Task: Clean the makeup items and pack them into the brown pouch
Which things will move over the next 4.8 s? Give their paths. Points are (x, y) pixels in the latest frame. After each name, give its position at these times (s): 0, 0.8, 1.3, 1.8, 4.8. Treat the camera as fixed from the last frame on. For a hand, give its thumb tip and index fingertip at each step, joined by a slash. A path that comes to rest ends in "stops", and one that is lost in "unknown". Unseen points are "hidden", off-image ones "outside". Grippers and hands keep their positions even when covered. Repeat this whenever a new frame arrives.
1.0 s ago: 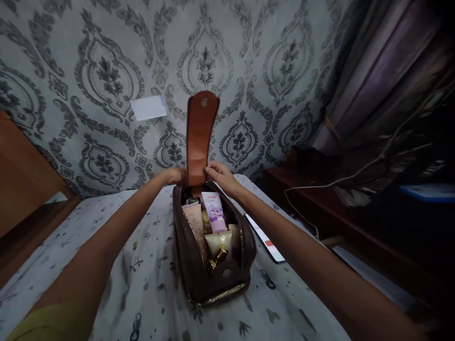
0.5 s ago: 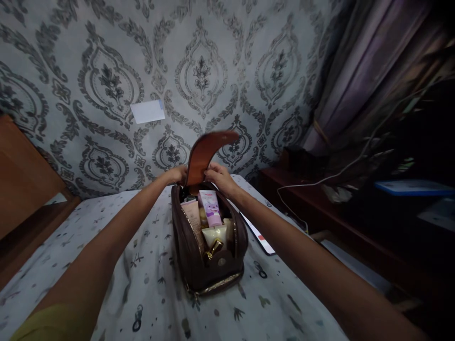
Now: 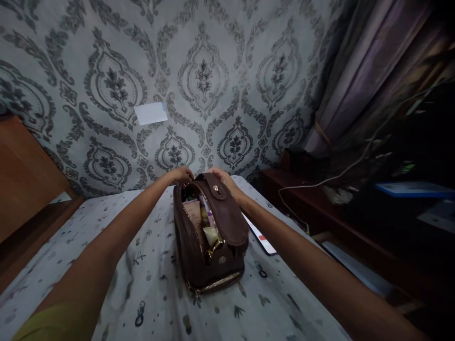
left hand: (191, 183)/(193, 181) (186, 188)/(181, 188) (186, 185)/(182, 185) (204, 185)/(198, 182) (185, 172)/(184, 175)
right hand: (203, 182)/(205, 179) (209, 202)/(200, 188) (212, 211)/(205, 194) (212, 210)/(204, 198) (219, 220)/(211, 202)

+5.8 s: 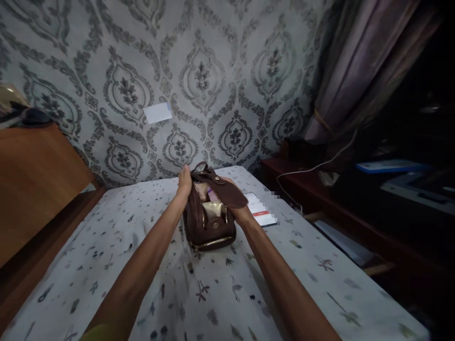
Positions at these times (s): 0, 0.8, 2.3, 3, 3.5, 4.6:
right hand: (218, 189)/(215, 177) (220, 174)/(215, 170) (218, 178)/(216, 171) stops

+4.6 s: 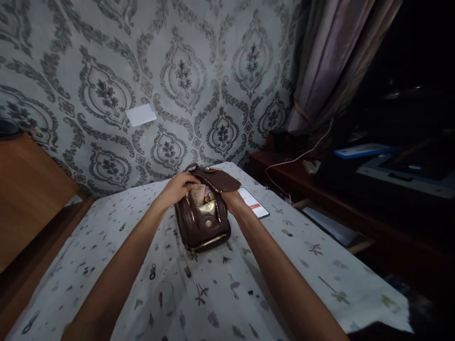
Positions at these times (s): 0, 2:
left hand: (193, 185)/(201, 185) (173, 171)/(176, 172)

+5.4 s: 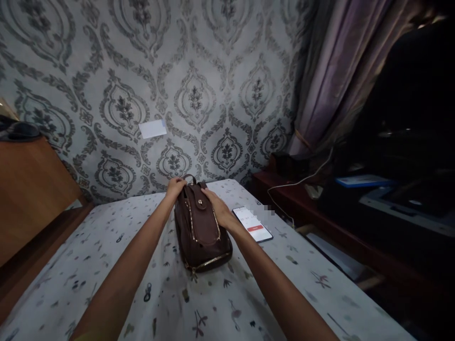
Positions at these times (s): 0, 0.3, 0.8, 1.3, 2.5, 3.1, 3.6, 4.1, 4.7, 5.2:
left hand: (188, 183)/(188, 183) (194, 180)/(194, 177) (196, 177)/(196, 178) (192, 171)/(189, 168) (195, 171)/(191, 172) (192, 169)/(188, 172) (189, 174)/(187, 175) (183, 183)/(180, 182) (185, 180)/(183, 184) (181, 181)/(183, 184)

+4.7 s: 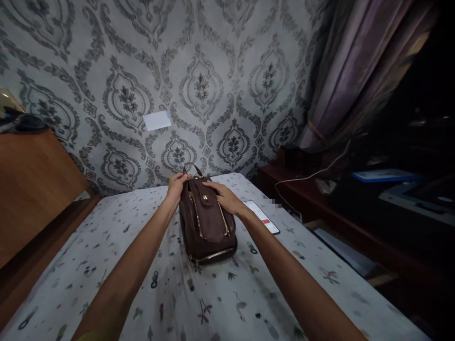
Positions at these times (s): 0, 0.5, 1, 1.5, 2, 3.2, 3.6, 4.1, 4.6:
left hand: (190, 173)/(188, 177) (186, 174)/(188, 177) (188, 174)/(187, 180) (196, 175)/(192, 173) (203, 173)/(198, 173) (206, 175)/(201, 175) (206, 174)/(202, 176) (208, 176)/(204, 178) unknown
right hand: (208, 195)/(201, 184) (207, 197)/(200, 184) (208, 196)/(200, 185) (209, 195)/(200, 184) (210, 197)/(201, 186) (211, 198)/(206, 177) (216, 201)/(206, 188) (217, 201)/(206, 187) (214, 208)/(210, 191)

